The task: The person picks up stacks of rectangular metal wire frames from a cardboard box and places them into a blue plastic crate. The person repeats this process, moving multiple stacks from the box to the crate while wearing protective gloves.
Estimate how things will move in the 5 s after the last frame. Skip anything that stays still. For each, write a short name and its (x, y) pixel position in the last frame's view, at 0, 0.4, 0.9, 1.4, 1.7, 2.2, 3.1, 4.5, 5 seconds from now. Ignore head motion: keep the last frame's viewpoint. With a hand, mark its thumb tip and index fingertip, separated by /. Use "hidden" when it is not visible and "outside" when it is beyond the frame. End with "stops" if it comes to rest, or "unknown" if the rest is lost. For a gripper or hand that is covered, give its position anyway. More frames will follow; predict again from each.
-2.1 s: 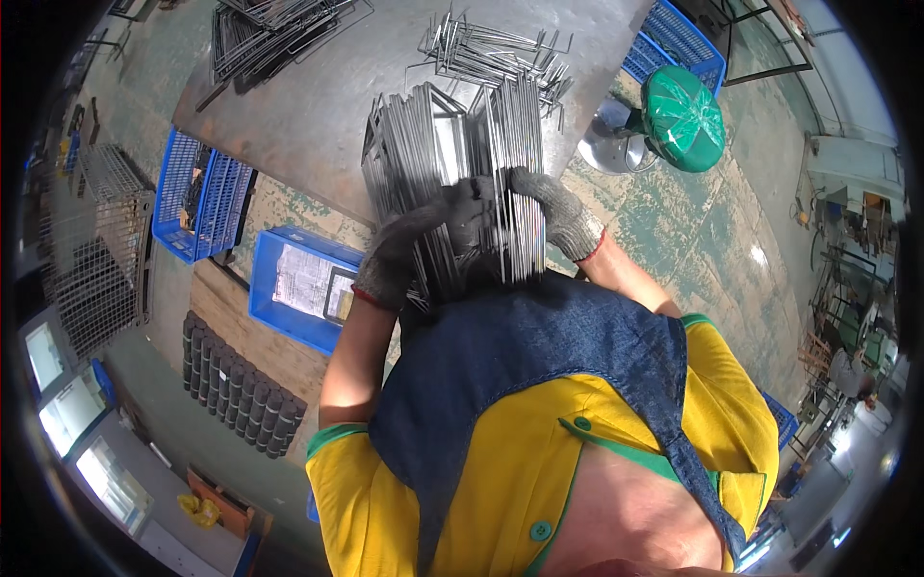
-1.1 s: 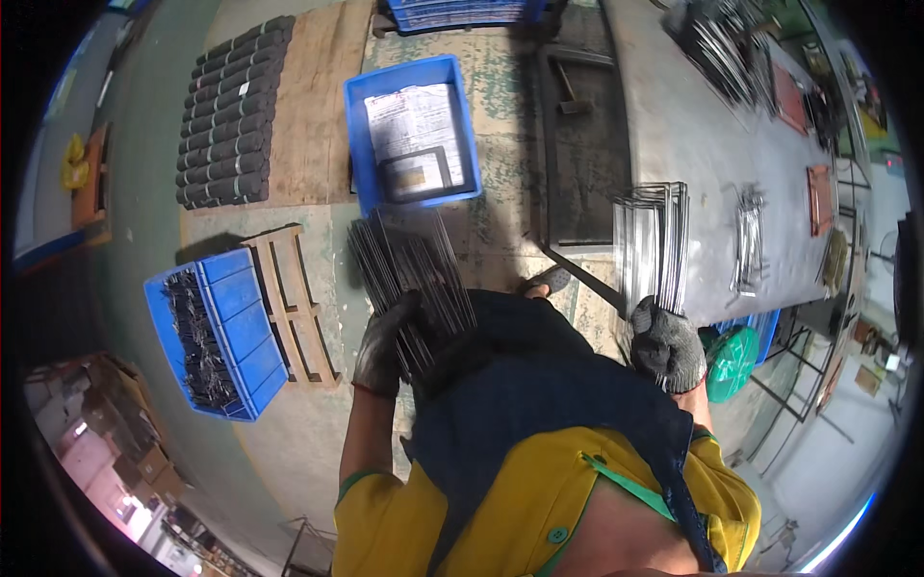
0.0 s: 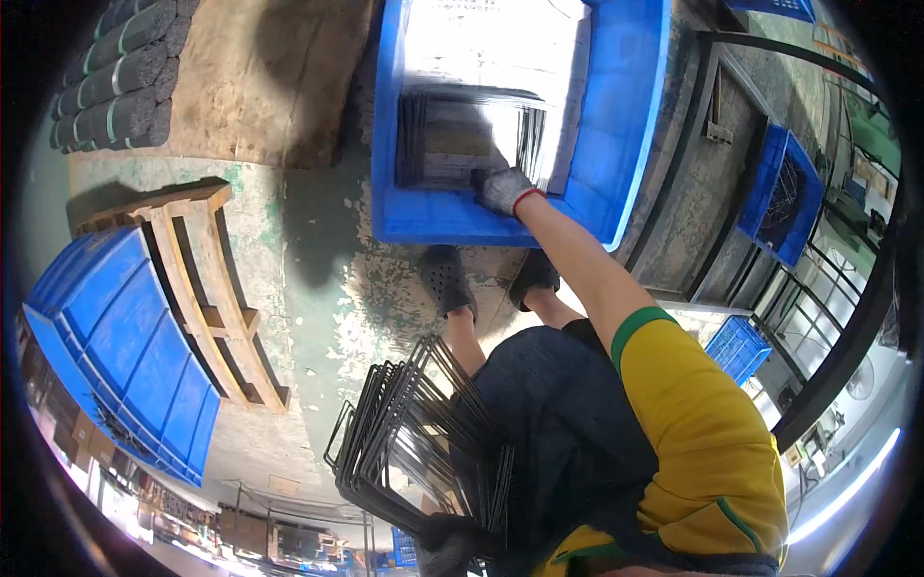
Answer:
small stack of rectangular wire frames: (474, 140) (509, 143) stops
large stack of rectangular wire frames: (422, 447) (464, 482) hidden (793, 503) (787, 489) (795, 487) (791, 488) (789, 486) (787, 479)
left hand: (467, 527)/(461, 513) (503, 557)/(490, 535) unknown
right hand: (481, 192)/(482, 184) (553, 292)/(542, 282) unknown

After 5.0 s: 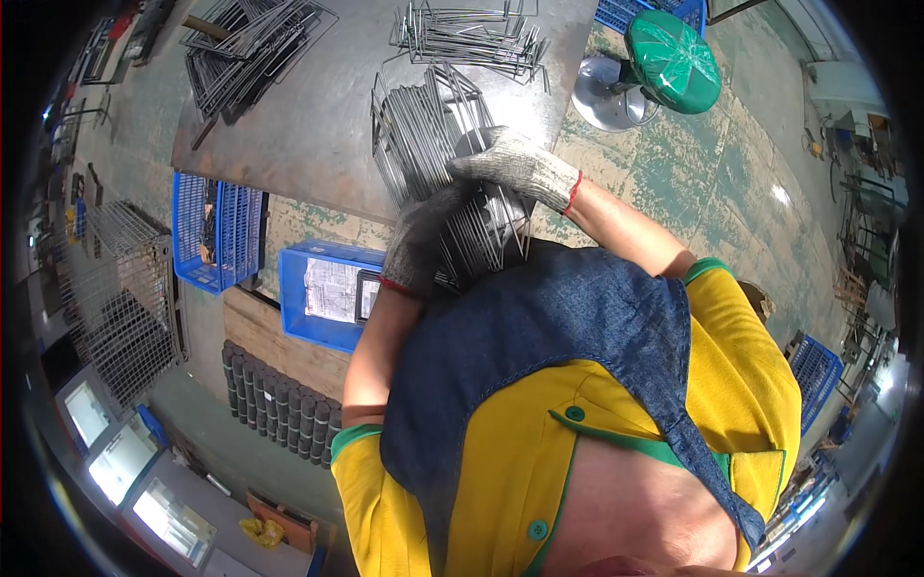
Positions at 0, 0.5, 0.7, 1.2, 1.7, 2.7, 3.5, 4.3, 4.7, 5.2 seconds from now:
left hand: (457, 195)/(469, 184) (461, 184)/(476, 182) (458, 188)/(467, 185) (451, 187)/(461, 185) (446, 199)/(459, 185) (450, 196)/(459, 184) (446, 193)/(460, 185) (451, 176)/(441, 173) (435, 180)/(441, 178) (429, 194)/(438, 187)
right hand: (456, 168)/(468, 168) (464, 153)/(467, 165) (459, 150)/(465, 164) (463, 152)/(468, 158) (466, 150)/(469, 156) (457, 142)/(461, 163) (442, 141)/(454, 160) (440, 141)/(447, 155) (448, 143)/(449, 152) (453, 142)/(448, 148)

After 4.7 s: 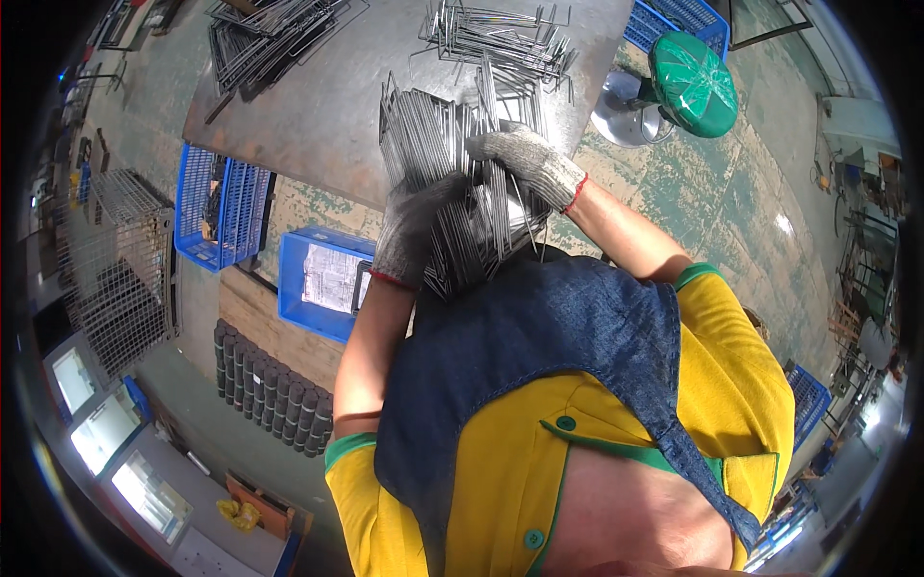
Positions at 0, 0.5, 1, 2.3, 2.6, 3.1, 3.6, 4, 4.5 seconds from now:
left hand: (453, 180)/(459, 178) (444, 193)/(453, 187) (443, 216)/(452, 204) (443, 205)/(449, 187) (452, 195)/(461, 174) (454, 190)/(458, 178) (455, 187)/(463, 174) (457, 197)/(466, 178) (457, 183)/(469, 173)
right hand: (469, 144)/(469, 153) (476, 144)/(469, 150) (466, 141)/(467, 151) (476, 138)/(479, 144) (471, 139)/(475, 142) (466, 138)/(477, 144) (478, 124)/(471, 134) stops

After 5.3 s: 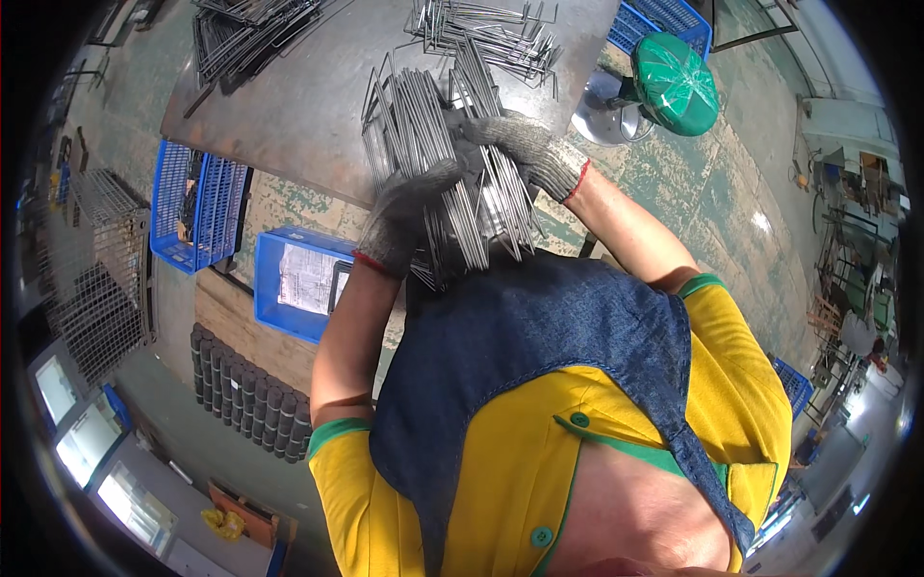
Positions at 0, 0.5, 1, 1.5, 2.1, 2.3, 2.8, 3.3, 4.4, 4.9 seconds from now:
left hand: (442, 181)/(450, 171) (443, 186)/(448, 173) (443, 188)/(449, 170) (443, 185)/(450, 176) (444, 188)/(451, 177) (441, 191)/(449, 177) (443, 193)/(452, 174) (433, 199)/(443, 183) (444, 200)/(459, 179) (439, 212)/(454, 187)
right hand: (468, 117)/(457, 140) (461, 124)/(448, 138) (470, 125)/(462, 145) (453, 134)/(458, 156) (447, 139)/(442, 146) (452, 137)/(446, 143) (460, 132)/(447, 141) (467, 127)/(455, 143) (456, 142)/(450, 154) (462, 138)/(454, 156)

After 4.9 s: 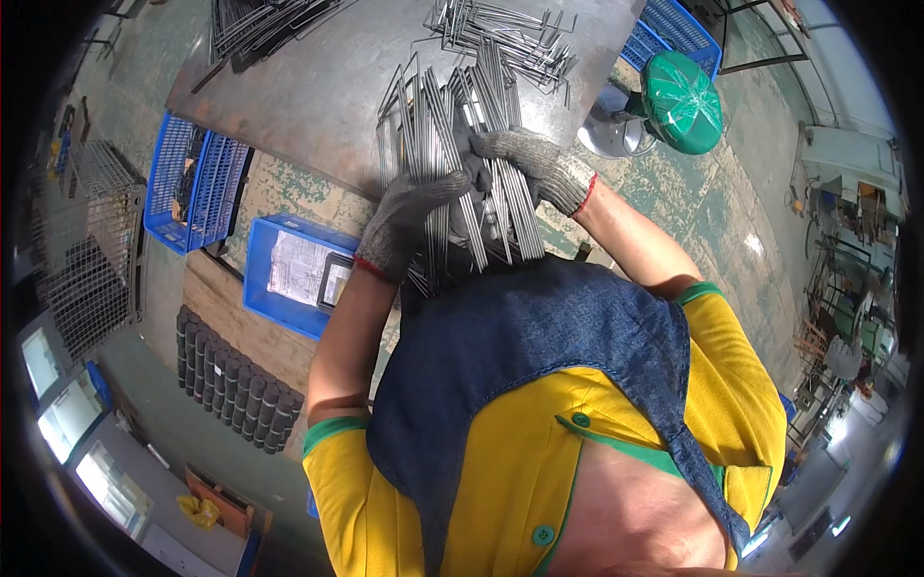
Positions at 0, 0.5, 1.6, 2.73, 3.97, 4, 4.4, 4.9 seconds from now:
left hand: (444, 208)/(461, 185) (448, 199)/(459, 184) (392, 171)/(413, 162) (492, 210)/(489, 209) (445, 202)/(461, 190) (447, 202)/(462, 190) (465, 193)/(473, 179) (449, 206)/(472, 199)
right hand: (475, 136)/(465, 154) (469, 146)/(464, 166) (531, 117)/(490, 117) (481, 168)/(495, 176) (494, 128)/(460, 143) (496, 128)/(460, 144) (491, 161)/(473, 169) (479, 154)/(476, 179)

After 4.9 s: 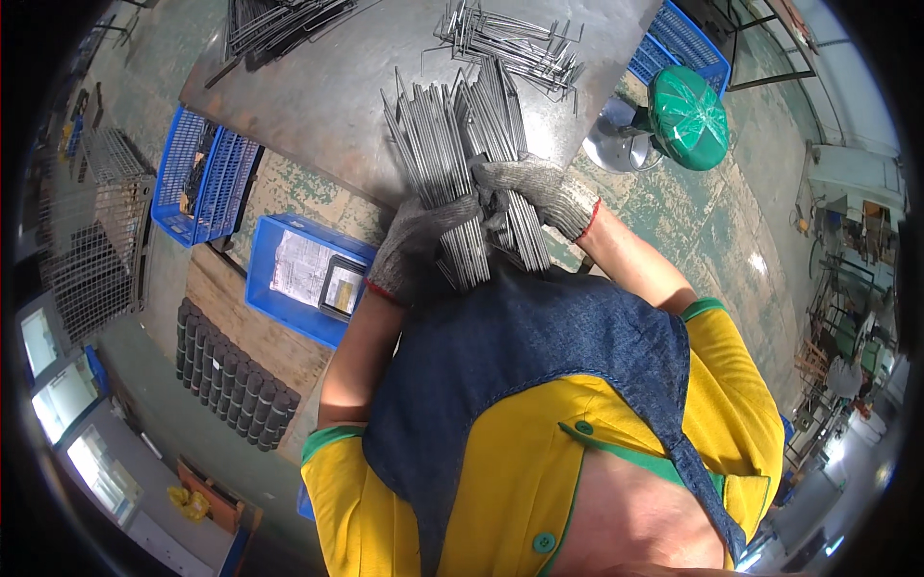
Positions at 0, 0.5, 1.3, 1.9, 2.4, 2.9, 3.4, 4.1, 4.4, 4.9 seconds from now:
left hand: (451, 212)/(475, 207) (460, 224)/(472, 202) (458, 210)/(468, 190) (457, 199)/(466, 188) (450, 221)/(463, 186) (447, 212)/(453, 192) (440, 215)/(455, 195) (454, 198)/(465, 179) (456, 201)/(465, 180) (449, 204)/(462, 187)
right hand: (482, 162)/(479, 186) (480, 170)/(468, 177) (498, 146)/(469, 158) (483, 151)/(461, 162) (493, 143)/(461, 162) (485, 146)/(462, 163) (487, 147)/(460, 159) (483, 144)/(457, 162) stops

